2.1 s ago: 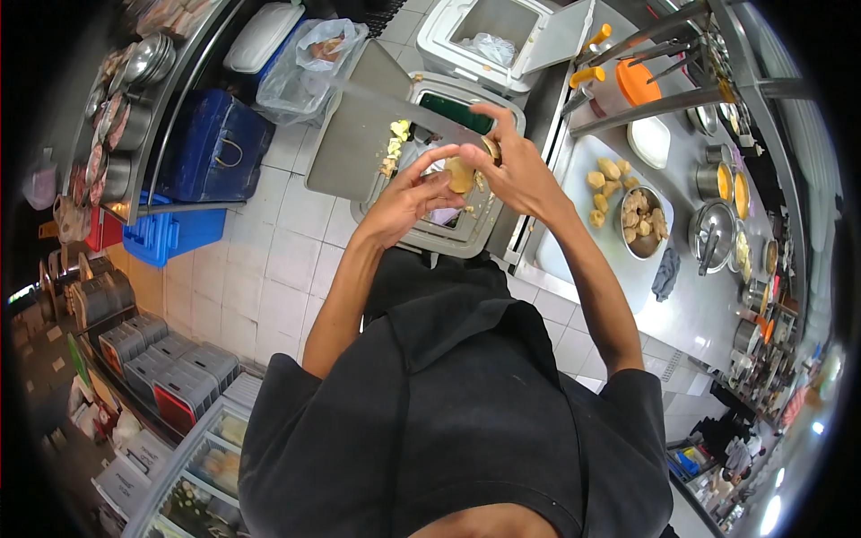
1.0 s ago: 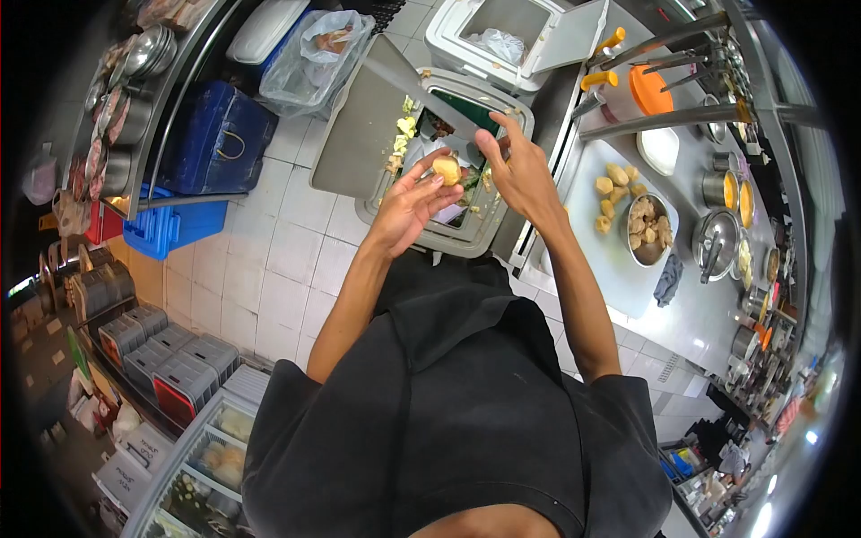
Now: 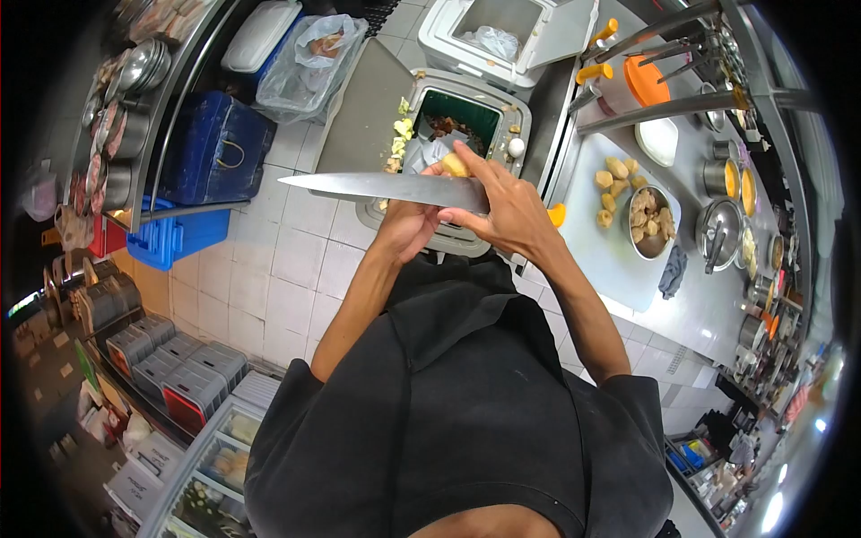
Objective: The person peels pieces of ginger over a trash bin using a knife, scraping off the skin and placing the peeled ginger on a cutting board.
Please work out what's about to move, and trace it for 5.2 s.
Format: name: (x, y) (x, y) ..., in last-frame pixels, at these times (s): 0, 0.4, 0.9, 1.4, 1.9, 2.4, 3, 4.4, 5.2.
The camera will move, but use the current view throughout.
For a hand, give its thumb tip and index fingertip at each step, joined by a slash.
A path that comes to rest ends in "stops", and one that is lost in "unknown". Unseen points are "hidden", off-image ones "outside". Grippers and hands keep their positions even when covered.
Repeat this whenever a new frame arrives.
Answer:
large knife with yellow handle: (424, 190) (424, 187) (428, 192) (427, 186) (427, 192) (435, 132) (441, 133) (426, 198) (427, 203)
small round piece of ginger: (455, 165) (461, 167) (463, 166) (465, 165) (462, 167) (445, 186) (427, 183) (453, 177) (456, 175)
left hand: (434, 170)/(454, 158) (446, 172)/(461, 160) (444, 172)/(464, 156) (448, 173)/(463, 156) (451, 179)/(465, 155) (431, 177)/(453, 164) (417, 174)/(444, 170) (438, 185)/(454, 171) (446, 190)/(453, 161)
right hand: (442, 217)/(462, 139) (443, 213)/(467, 142) (450, 214)/(471, 150) (450, 209)/(470, 144) (455, 213)/(472, 155) (476, 145)/(502, 103) (453, 165)/(483, 128) (449, 220)/(456, 160) (446, 225)/(460, 150)

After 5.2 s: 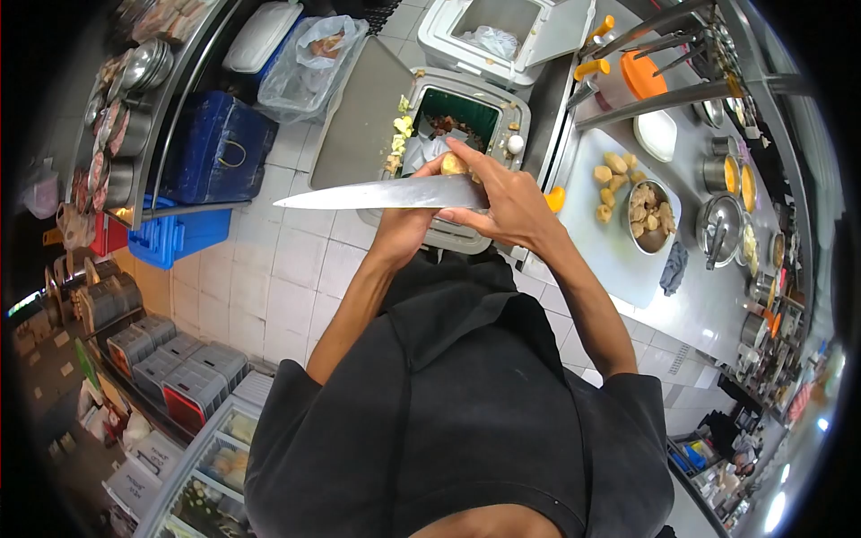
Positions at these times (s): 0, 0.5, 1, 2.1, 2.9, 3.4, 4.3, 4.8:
large knife with yellow handle: (424, 192) (423, 187) (422, 144) (437, 182) (433, 191) stops
left hand: (443, 181)/(450, 152) (447, 193)/(448, 155) (459, 190)/(465, 172) (432, 176)/(447, 173) (442, 188)/(448, 177) (440, 179)/(450, 159) (434, 174)/(448, 156) (445, 180)/(449, 153)
right hand: (443, 214)/(456, 140) (447, 206)/(461, 151) (453, 169)/(471, 137) (458, 205)/(475, 144) (450, 210)/(465, 152) (448, 209)/(463, 146) stops

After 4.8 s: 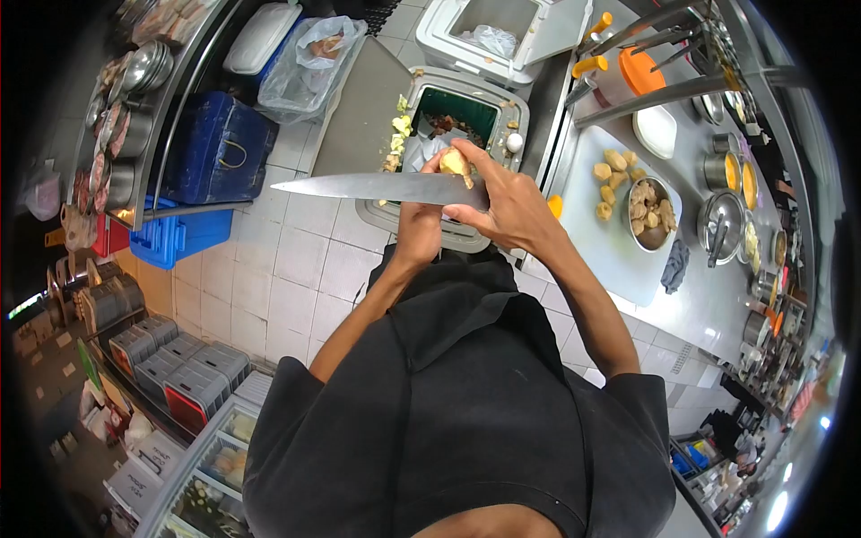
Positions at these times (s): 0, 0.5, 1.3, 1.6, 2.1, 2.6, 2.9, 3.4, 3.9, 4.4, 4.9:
large knife with yellow handle: (422, 188) (427, 183) (427, 178) (428, 175) (438, 133) (432, 163) (425, 157) (436, 111) (448, 128) (434, 174) (439, 140)
small round piece of ginger: (452, 163) (458, 161) (452, 156) (455, 155) (452, 166) (459, 151) (457, 150) (453, 160) (447, 167) (447, 162) (449, 182)
left hand: (442, 177)/(446, 151) (452, 187)/(451, 151) (446, 186)/(451, 162) (444, 182)/(456, 171) (454, 177)/(459, 162) (459, 176)/(451, 140) (458, 175)/(448, 142) (451, 169)/(453, 141) (428, 169)/(452, 155) (427, 176)/(443, 166) (431, 176)/(451, 176)
right hand: (446, 209)/(461, 139) (451, 204)/(467, 142) (449, 199)/(461, 137) (452, 199)/(464, 144) (460, 164)/(477, 127) (454, 188)/(470, 129) (450, 184)/(464, 136) (483, 130)/(493, 107) (471, 136)/(511, 91) (467, 164)/(478, 122) (476, 141)/(502, 113)

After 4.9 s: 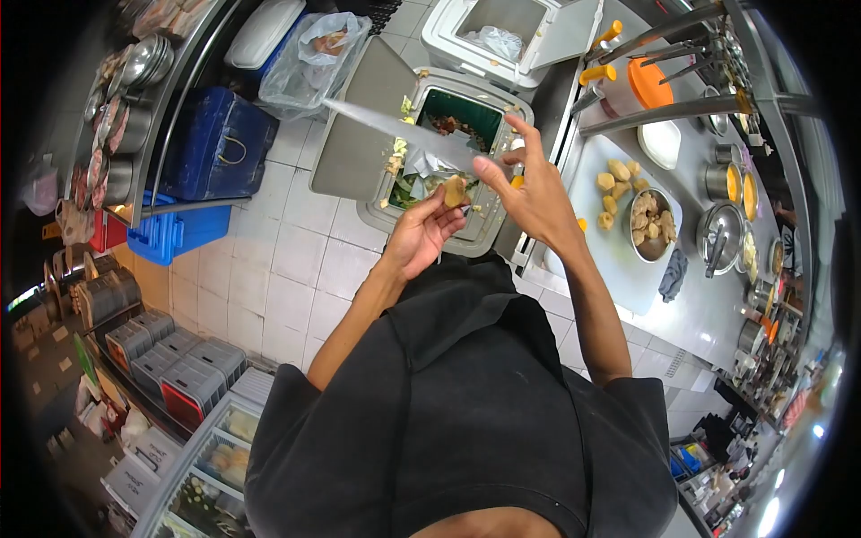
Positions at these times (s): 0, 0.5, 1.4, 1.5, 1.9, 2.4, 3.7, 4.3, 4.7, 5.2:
large knife with yellow handle: (448, 151) (429, 200) (428, 202) (427, 202) (425, 203) (421, 201) (426, 196) (420, 190) (445, 174) (462, 166)
small round piece of ginger: (455, 192) (452, 180) (453, 178) (455, 179) (454, 179) (455, 179) (462, 174) (451, 213) (445, 236) (601, 225)
left hand: (437, 185)/(458, 186) (436, 190)/(449, 182) (434, 187)/(451, 169) (432, 188)/(453, 170) (431, 191)/(451, 172) (439, 200)/(450, 174) (457, 202)/(461, 172) (455, 205)/(460, 186) (449, 242)/(453, 229) (617, 241)/(617, 222)
right hand: (486, 155)/(512, 125) (444, 226)/(465, 156) (445, 224)/(464, 154) (443, 225)/(464, 153) (443, 227)/(462, 150) (446, 220)/(463, 160) (455, 217)/(465, 156) (456, 215)/(461, 164) (473, 164)/(490, 119) (494, 172)/(514, 145)

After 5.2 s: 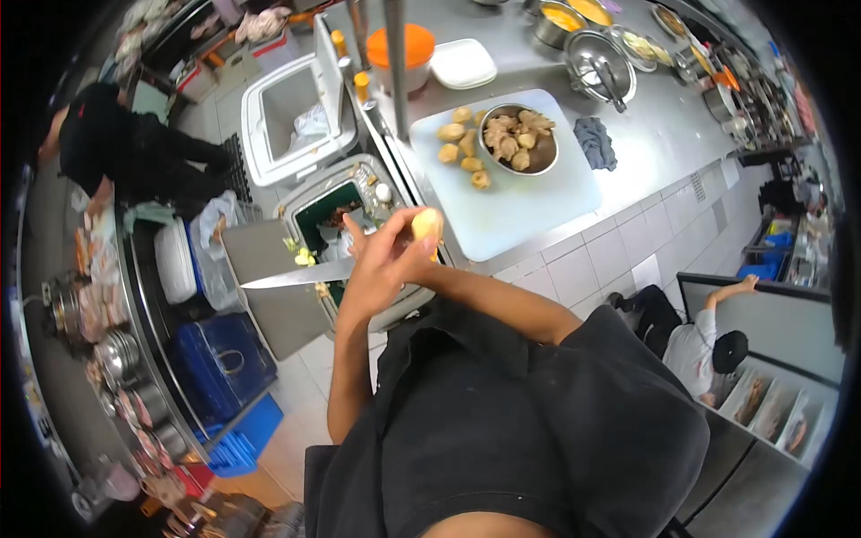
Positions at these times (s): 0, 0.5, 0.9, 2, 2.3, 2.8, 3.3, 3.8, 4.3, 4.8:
large knife with yellow handle: (331, 272) (361, 245) (364, 245) (406, 230) (419, 225) (313, 329) (300, 347) (291, 335) (287, 330) (278, 320)
small round piece of ginger: (428, 225) (502, 200) (498, 185) stops
elongated piece of ginger: hidden hidden hidden (480, 128) (356, 253) (324, 287) (314, 295) (305, 287) (300, 284) (295, 282)
left hand: (430, 236)/(428, 213) (507, 203)/(507, 190) (510, 165)/(500, 166) (481, 128)/(464, 105) (332, 247)/(347, 224) (318, 275)/(306, 270) (320, 291)/(298, 283) (310, 285)/(293, 281) (306, 284)/(296, 282) (291, 292)/(305, 283)
right hand: (353, 252)/(350, 218) (368, 235)/(382, 230) (368, 239)/(382, 230) (389, 245)/(393, 248) (391, 216)/(397, 224) (336, 341)/(310, 261) (317, 352)/(280, 278) (308, 340)/(282, 275) (302, 332)/(283, 274) (296, 323)/(288, 277)

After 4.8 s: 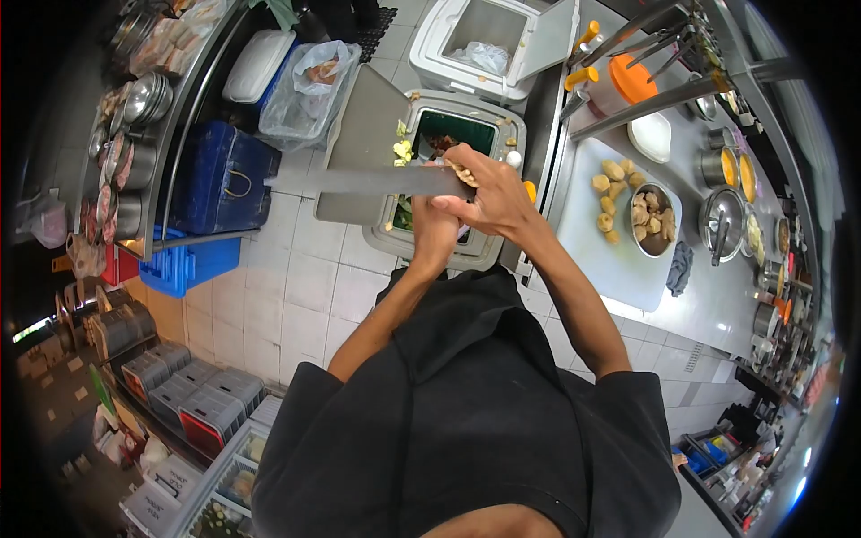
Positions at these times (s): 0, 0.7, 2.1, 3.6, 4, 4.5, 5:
large knife with yellow handle: (408, 182) (424, 174) (402, 213) (399, 197) (406, 216) stops
elongated piece of ginger: (445, 164) (426, 194) (421, 174) (430, 171) (421, 181) (428, 181) (436, 185)
left hand: (438, 169)/(450, 174) (397, 159)/(443, 172) (399, 156)/(436, 159) (409, 174)/(439, 163) (383, 164)/(433, 170) (417, 177)/(428, 170) (402, 168)/(435, 166)
right hand: (432, 200)/(453, 155) (436, 194)/(464, 141) (415, 230)/(427, 146) (427, 217)/(438, 162) (425, 237)/(446, 153) (422, 237)/(434, 156) (427, 240)/(435, 165)

